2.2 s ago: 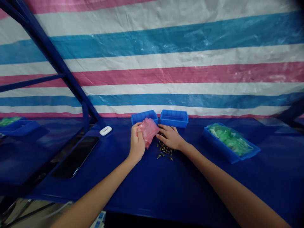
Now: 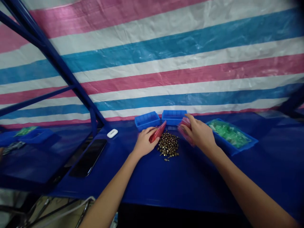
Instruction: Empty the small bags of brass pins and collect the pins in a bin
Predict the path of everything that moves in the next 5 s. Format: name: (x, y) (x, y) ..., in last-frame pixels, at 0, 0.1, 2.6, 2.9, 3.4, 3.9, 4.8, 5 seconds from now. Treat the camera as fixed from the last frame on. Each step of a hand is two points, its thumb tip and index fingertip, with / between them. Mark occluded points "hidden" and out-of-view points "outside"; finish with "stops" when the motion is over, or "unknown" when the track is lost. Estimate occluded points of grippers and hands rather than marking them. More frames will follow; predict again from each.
bunch of pink plastic bags: (158, 132) (158, 132) (148, 129) (156, 133) (161, 132) (148, 126) (155, 138) (159, 138)
stack of pink plastic bags: (186, 130) (186, 132) (178, 134) stops
left hand: (159, 138)/(160, 129) (158, 136)/(159, 129) (143, 127)/(144, 129) (148, 130)/(150, 130) (155, 131)/(153, 128) (143, 125)/(144, 126) (164, 143)/(166, 130) (165, 146)/(167, 134)
right hand: (183, 125)/(186, 114) (184, 126)/(185, 114) (160, 148)/(159, 139) (158, 154)/(160, 130) (167, 133)/(165, 128) (182, 123)/(185, 113) (171, 143)/(164, 130) (197, 122)/(197, 114)

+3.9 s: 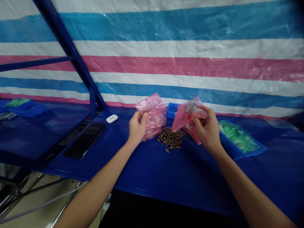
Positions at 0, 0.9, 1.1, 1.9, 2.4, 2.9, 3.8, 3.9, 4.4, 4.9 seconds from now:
bunch of pink plastic bags: (152, 117) (157, 130) (161, 131) (139, 133) (139, 133) (139, 133) (139, 133) (139, 133) (153, 143) (158, 144)
stack of pink plastic bags: (193, 131) (193, 131) (193, 131) (193, 131) (193, 131) (193, 131) (193, 131) (193, 131) (194, 125) (192, 124)
blue plastic bin: (241, 141) (241, 141) (241, 141) (251, 137) (174, 120) (184, 115) (224, 132) (236, 134) stops
bunch of green bags of metal parts: (239, 137) (239, 137) (239, 137) (251, 133) (169, 132) (174, 133) (174, 134) (174, 134) (169, 130) (172, 129)
left hand: (148, 114)/(148, 115) (167, 137)/(171, 123) (168, 140)/(171, 128) (167, 137)/(170, 122) (174, 150)/(166, 117) (173, 146)/(170, 127) (164, 134)/(166, 122) (162, 132)/(164, 123) (162, 141)/(159, 120) (167, 138)/(162, 128)
right hand: (192, 118)/(196, 108) (176, 138)/(170, 123) (208, 120)/(208, 112) (236, 143)/(292, 127) (179, 139)/(164, 135) (193, 131)/(176, 129) (221, 139)/(241, 127) (218, 136)/(241, 121) (173, 135)/(183, 123) (178, 131)/(180, 122)

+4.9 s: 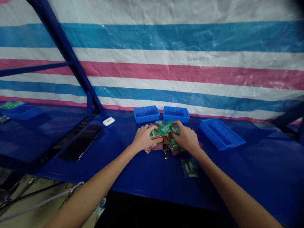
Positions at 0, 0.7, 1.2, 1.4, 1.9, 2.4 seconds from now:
bunch of pink plastic bags: (154, 145) (146, 142) stops
stack of pink plastic bags: (183, 126) (181, 124) (182, 121) (182, 119) (175, 125) (181, 127)
bunch of green bags of metal parts: (167, 131) (175, 130) (180, 129) (178, 132) (177, 141) (179, 140)
left hand: (162, 139)/(158, 130) (152, 126)/(153, 125) (145, 121)/(146, 123) (140, 118)/(141, 121) (141, 119)/(140, 120) (142, 121)/(136, 115)
right hand: (173, 132)/(175, 124) (188, 121)/(191, 114) unknown

